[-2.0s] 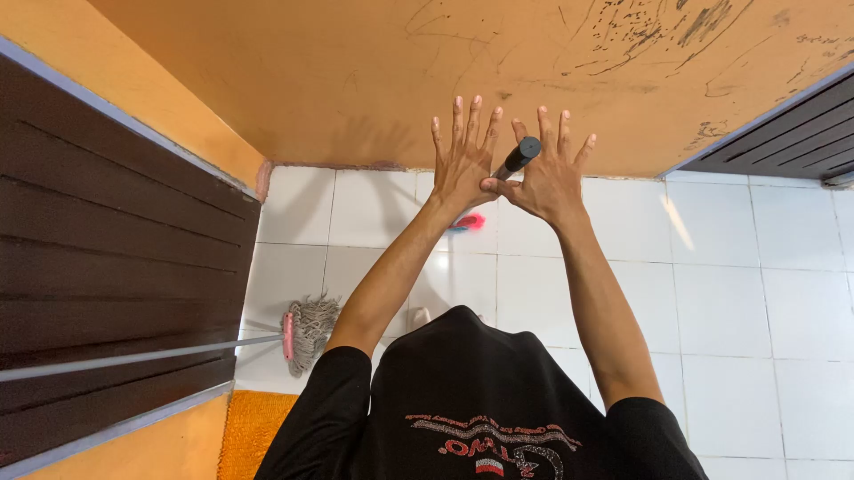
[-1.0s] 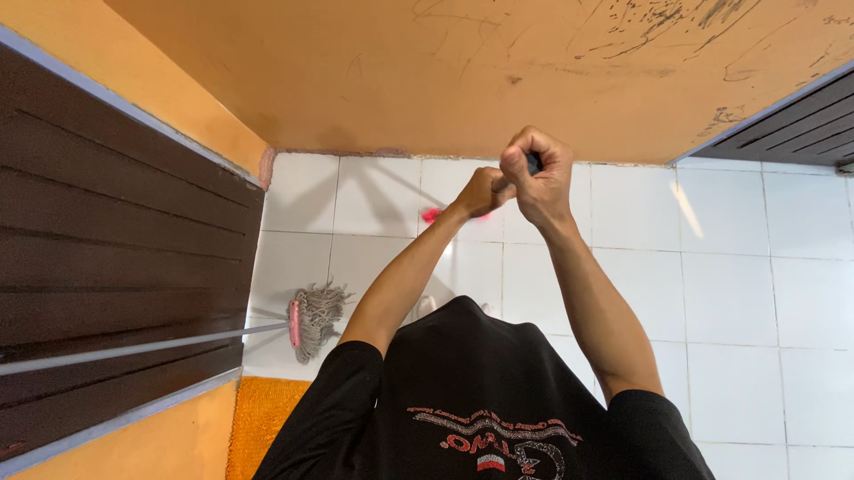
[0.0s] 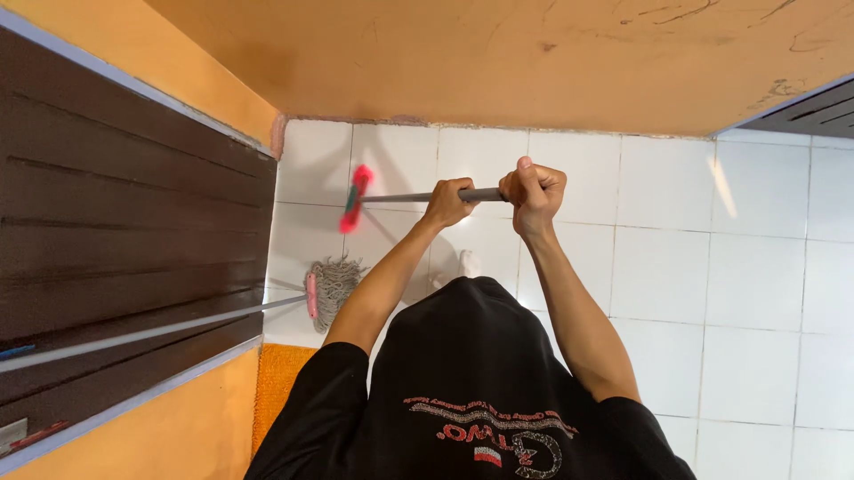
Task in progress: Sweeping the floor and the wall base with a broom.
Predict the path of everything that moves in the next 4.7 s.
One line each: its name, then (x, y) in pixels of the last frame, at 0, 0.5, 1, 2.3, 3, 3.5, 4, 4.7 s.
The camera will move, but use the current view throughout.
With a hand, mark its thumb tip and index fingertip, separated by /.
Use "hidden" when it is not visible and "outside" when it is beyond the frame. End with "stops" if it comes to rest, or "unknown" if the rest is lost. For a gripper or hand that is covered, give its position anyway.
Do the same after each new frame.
broom with pink bristles and grey handle: (422, 197) (483, 197) (436, 196) (355, 175) (368, 179) (386, 156) (312, 155) (383, 154)
left hand: (480, 198)/(471, 200) (542, 201)/(533, 205) (531, 195)/(502, 212) (454, 178)/(431, 198) (448, 177)/(434, 192) (471, 159)/(452, 179) (384, 162)/(370, 172) (464, 159)/(448, 174)
right hand: (527, 158)/(531, 200) (556, 163)/(567, 214) (607, 203)/(596, 231) (464, 175)/(479, 210) (427, 140)/(446, 183) (444, 147)/(470, 172) (375, 130)/(395, 158) (405, 126)/(431, 163)

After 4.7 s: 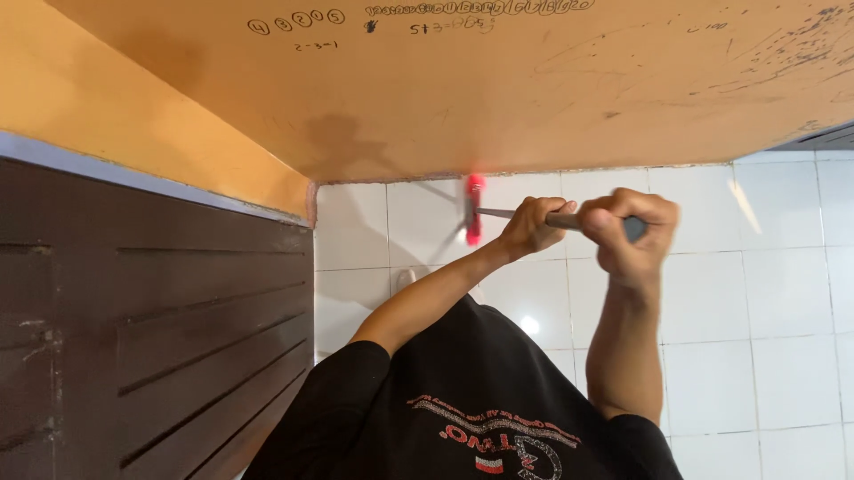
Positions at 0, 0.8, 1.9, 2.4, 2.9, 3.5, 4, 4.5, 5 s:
broom with pink bristles and grey handle: (508, 215) (463, 210) (429, 217) (537, 210) (440, 219) (563, 208) (466, 227) (508, 221) (581, 214)
left hand: (570, 207)/(551, 221) (522, 206)/(505, 218) (487, 219)/(474, 227) (573, 228)/(567, 230) (483, 232)/(479, 233) (593, 237)/(580, 234) (511, 240)/(509, 239) (551, 235)/(538, 241) (609, 245)/(602, 243)
right hand: (598, 209)/(616, 240) (558, 188)/(582, 226) (550, 183)/(556, 219) (615, 195)/(621, 238) (559, 200)/(564, 228) (599, 205)/(605, 238) (618, 208)/(618, 237) (612, 210)/(615, 250) (703, 255)/(692, 258)

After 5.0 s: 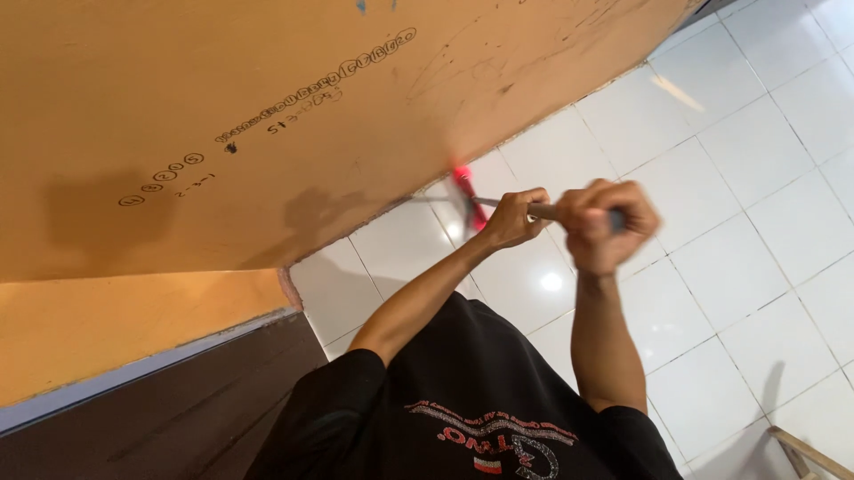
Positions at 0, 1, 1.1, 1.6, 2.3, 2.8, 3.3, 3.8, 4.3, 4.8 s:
broom with pink bristles and grey handle: (495, 203) (504, 165) (498, 167) (459, 163) (468, 217) (502, 217) (478, 275) (496, 249) (487, 256) (458, 275)
left hand: (544, 207)/(537, 208) (548, 194)/(539, 188) (540, 204)/(537, 204) (500, 207)/(496, 206) (501, 286)/(497, 281) (506, 270)/(507, 262) (490, 339)/(490, 334) (486, 293)/(490, 299) (472, 313)/(469, 302) (424, 312)/(432, 321)
right hand: (597, 210)/(594, 212) (562, 167)/(564, 203) (583, 173)/(580, 211) (499, 151)/(495, 188) (526, 262)/(508, 297) (509, 249)/(493, 279) (532, 351)/(499, 381) (499, 288)/(476, 315) (464, 335)/(431, 346) (429, 312)/(399, 329)

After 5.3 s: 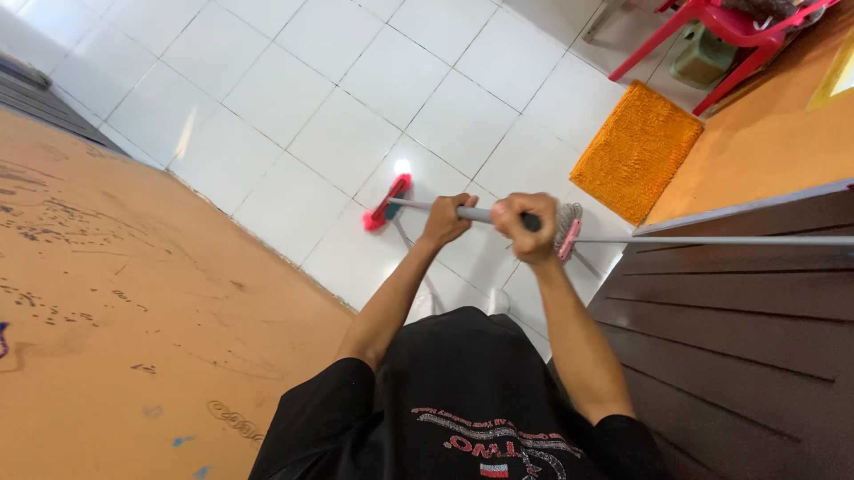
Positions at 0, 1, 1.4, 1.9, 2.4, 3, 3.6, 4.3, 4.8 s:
broom with pink bristles and grey handle: (426, 205) (498, 202) (578, 238) (498, 198) (514, 187) (472, 138) (570, 74) (484, 60) (567, 34)
left hand: (475, 204)/(471, 208) (532, 193)/(524, 202) (604, 220)/(608, 213) (529, 207)/(534, 195) (552, 180)/(555, 174) (507, 144)/(506, 140) (579, 82)/(574, 85) (514, 75)/(511, 74) (564, 66)/(560, 64)
right hand: (503, 205)/(516, 231) (597, 197)/(619, 217) (701, 171)/(735, 197) (585, 186)/(605, 203) (618, 119)/(654, 145) (531, 99)/(556, 115) outside outside/(577, 12) outside

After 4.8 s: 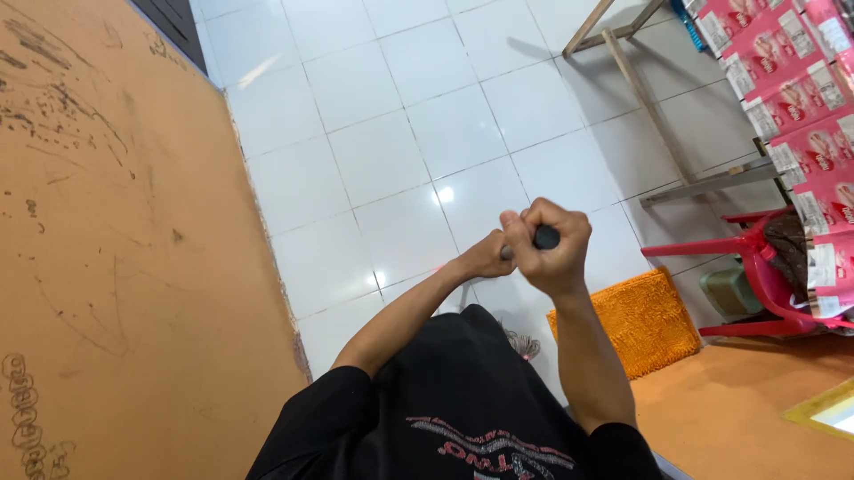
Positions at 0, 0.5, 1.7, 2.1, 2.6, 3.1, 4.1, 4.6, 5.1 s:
broom with pink bristles and grey handle: (506, 252) (441, 198) (494, 196) (540, 234) (522, 211) (587, 245) (577, 250) (526, 186) (592, 218)
left hand: (516, 257)/(516, 253) (487, 213)/(478, 217) (537, 211)/(537, 212) (556, 237)/(557, 233) (567, 219)/(561, 225) (607, 246)/(605, 244) (590, 254)/(588, 255) (563, 207)/(558, 208) (611, 222)/(612, 221)
right hand: (511, 211)/(532, 240) (497, 223)/(518, 244) (583, 198)/(596, 230) (584, 189)/(604, 217) (631, 205)/(633, 238) (650, 205)/(660, 234) (629, 189)/(648, 215) (619, 197)/(638, 226) (683, 164)/(692, 190)

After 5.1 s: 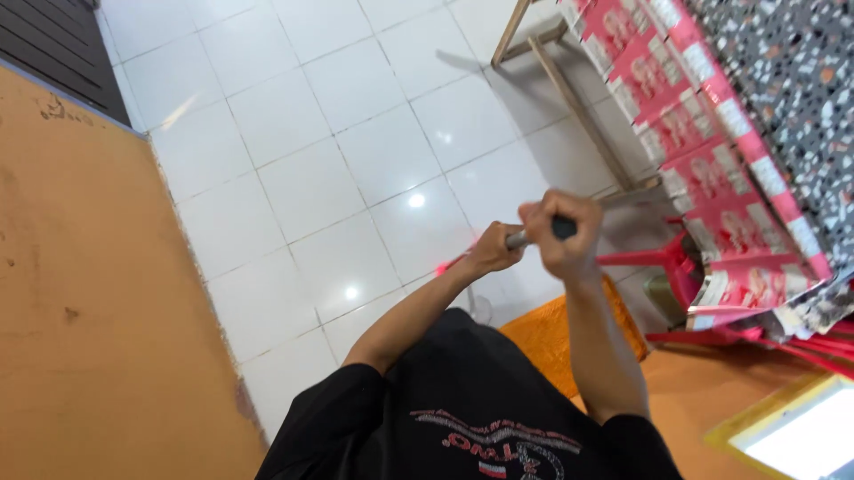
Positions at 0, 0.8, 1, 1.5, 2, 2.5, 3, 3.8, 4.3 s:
broom with pink bristles and grey handle: (487, 248) (564, 243) (557, 238) (454, 191) (506, 223) (492, 169) (649, 203) (655, 166) (636, 173)
left hand: (524, 244)/(524, 242) (595, 236)/(594, 237) (563, 234)/(560, 233) (502, 198)/(490, 208) (532, 223)/(532, 214) (523, 182)/(526, 177) (646, 194)/(651, 186) (667, 177)/(675, 167) (641, 177)/(637, 176)
right hand: (533, 202)/(547, 227) (656, 190)/(678, 225) (583, 201)/(605, 227) (531, 198)/(547, 222) (517, 175)/(538, 200) (566, 153)/(585, 175) (678, 122)/(708, 143) (808, 106)/(824, 145) (728, 125)/(750, 144)

